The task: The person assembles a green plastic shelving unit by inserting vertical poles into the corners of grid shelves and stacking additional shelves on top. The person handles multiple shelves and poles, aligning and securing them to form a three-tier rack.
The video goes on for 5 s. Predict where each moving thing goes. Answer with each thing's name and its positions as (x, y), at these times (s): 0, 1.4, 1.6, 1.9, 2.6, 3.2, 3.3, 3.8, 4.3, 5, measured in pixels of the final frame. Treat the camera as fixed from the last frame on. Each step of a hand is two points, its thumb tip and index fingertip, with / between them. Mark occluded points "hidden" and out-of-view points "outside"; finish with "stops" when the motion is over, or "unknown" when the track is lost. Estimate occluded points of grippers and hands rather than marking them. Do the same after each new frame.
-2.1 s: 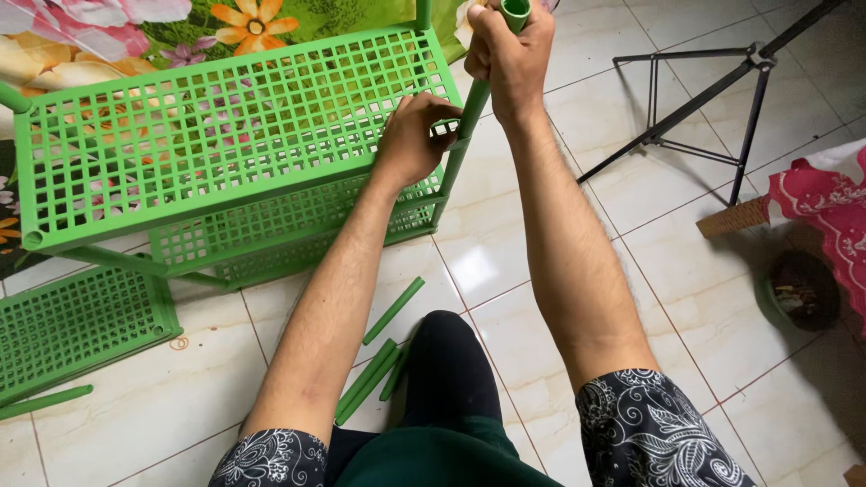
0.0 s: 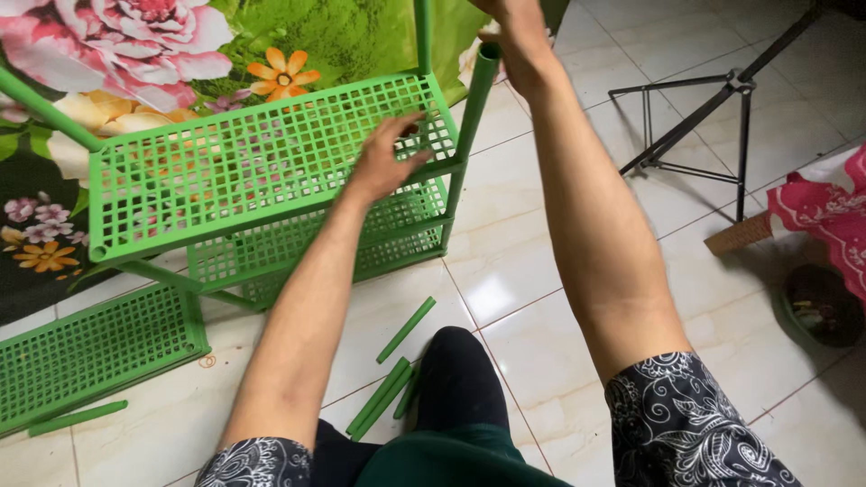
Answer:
green plastic shelf rack: (277, 187) (303, 198) (305, 191) (320, 184) (294, 170) (340, 240) stops
green plastic pole: (476, 103) (459, 57) (465, 54) (488, 49) (495, 61) (530, 178) stops
green plastic pole: (407, 392) (407, 392) (407, 392) (407, 392) (407, 392) (407, 392) (407, 392) (407, 392) (417, 364) (288, 374)
left hand: (429, 157)/(419, 120) (73, 180)/(89, 182) (81, 182)/(94, 186) (112, 199)/(119, 192) (80, 214)/(87, 207) (142, 258)/(64, 254) (161, 286)/(70, 273) (305, 367)/(238, 336) (346, 390)/(316, 359) (302, 345)/(287, 324)
right hand: outside (460, 109)/(455, 94) (465, 107)/(461, 89) (487, 91)/(480, 75) (484, 131)/(486, 107) (463, 155)/(478, 117) (458, 158)/(483, 114) (394, 294)/(421, 241) (423, 357)/(428, 350) (352, 269)/(385, 235)

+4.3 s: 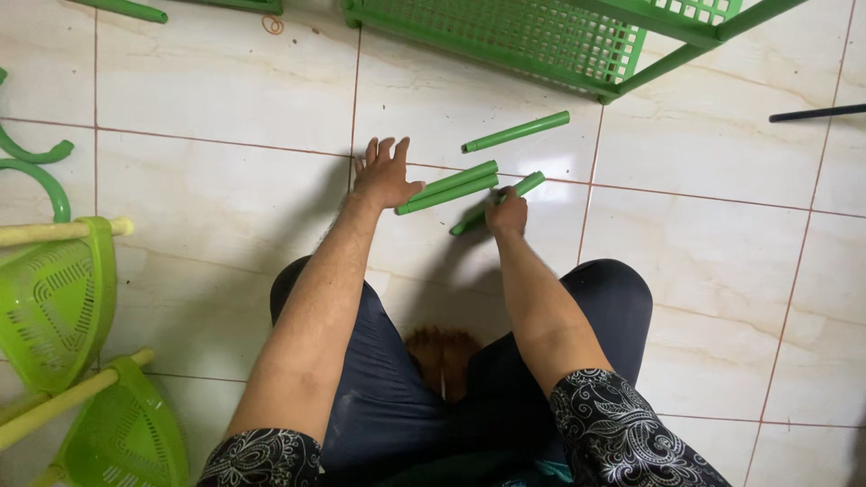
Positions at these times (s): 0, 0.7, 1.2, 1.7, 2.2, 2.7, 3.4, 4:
green plastic pole: (497, 204) (560, 139) (619, 218) (670, 265) (592, 198) (493, 73) outside outside
left hand: (420, 188)/(402, 138) (478, 131)/(484, 93) (580, 163)/(606, 115) (389, 17)/outside (531, 191)/(496, 94) outside outside outside
right hand: (492, 197)/(500, 193) (575, 64)/(629, 40) (596, 43)/(554, 42) (768, 153)/(860, 96) (653, 42)/(593, 68) (646, 29)/(616, 44) outside outside

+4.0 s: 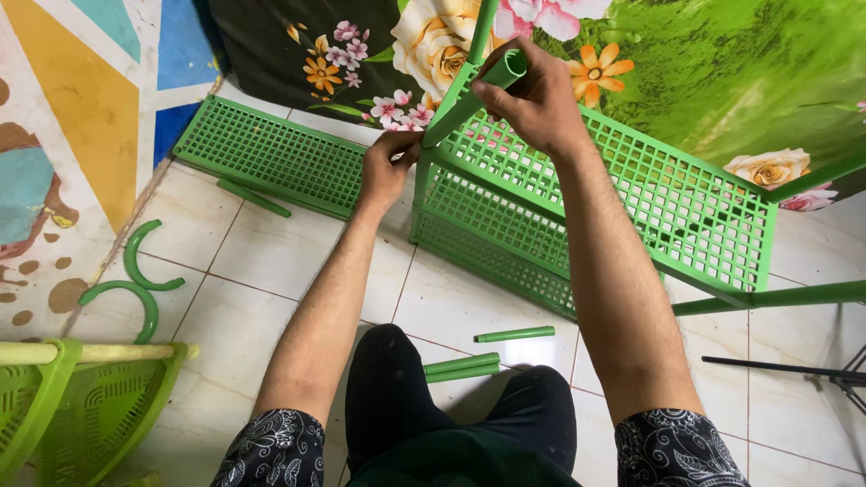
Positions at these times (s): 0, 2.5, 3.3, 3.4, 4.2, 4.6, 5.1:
green plastic shelf rack: (575, 216) (575, 216) (590, 200) (593, 196) (582, 174) (580, 175) (592, 198)
green plastic pole: (815, 294) (815, 294) outside outside outside (864, 213) (854, 247)
green plastic pole: (470, 103) (436, 91) (441, 53) (452, 55) (461, 12) (442, 15) (443, 65)
left hand: (417, 147)/(420, 133) (438, 143)/(438, 126) (431, 123)/(440, 114) (437, 118)/(450, 111) (439, 63)/(453, 51) (423, 65)/(427, 66) (450, 121)/(443, 95)
right hand: (480, 86)/(491, 73) outside (787, 269)/(790, 251) (799, 260)/(798, 243) (748, 251)/(772, 231) (744, 249)/(769, 227) (749, 264)/(795, 266)

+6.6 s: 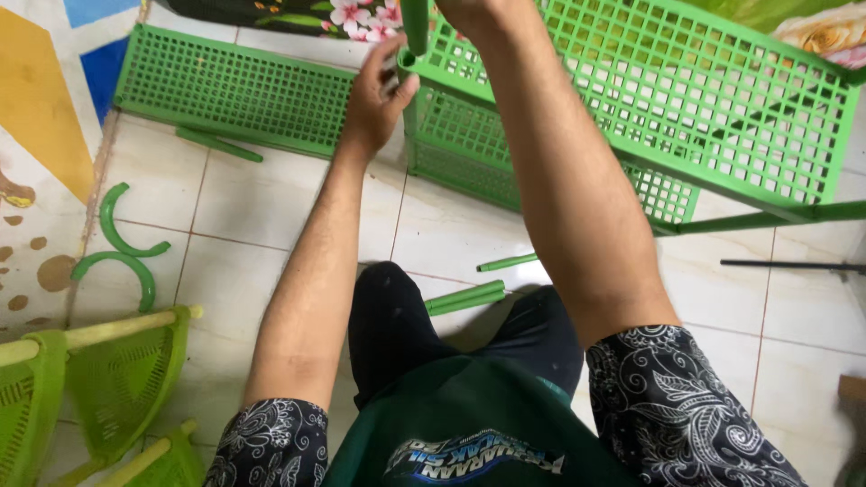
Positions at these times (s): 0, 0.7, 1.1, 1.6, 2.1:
green plastic pole: (415, 20) (446, 194) (421, 185) (408, 153) (456, 221)
green plastic pole: (510, 262) (510, 262) (512, 241) (474, 154) (551, 115)
left hand: (418, 80)/(403, 36) (464, 194)/(459, 196) (437, 176)/(432, 177) (415, 101)/(412, 94) (501, 176)/(498, 149)
right hand: outside/(394, 5) (504, 240)/(520, 216) (498, 233)/(504, 233) (490, 171)/(486, 154) (574, 116)/(592, 60)

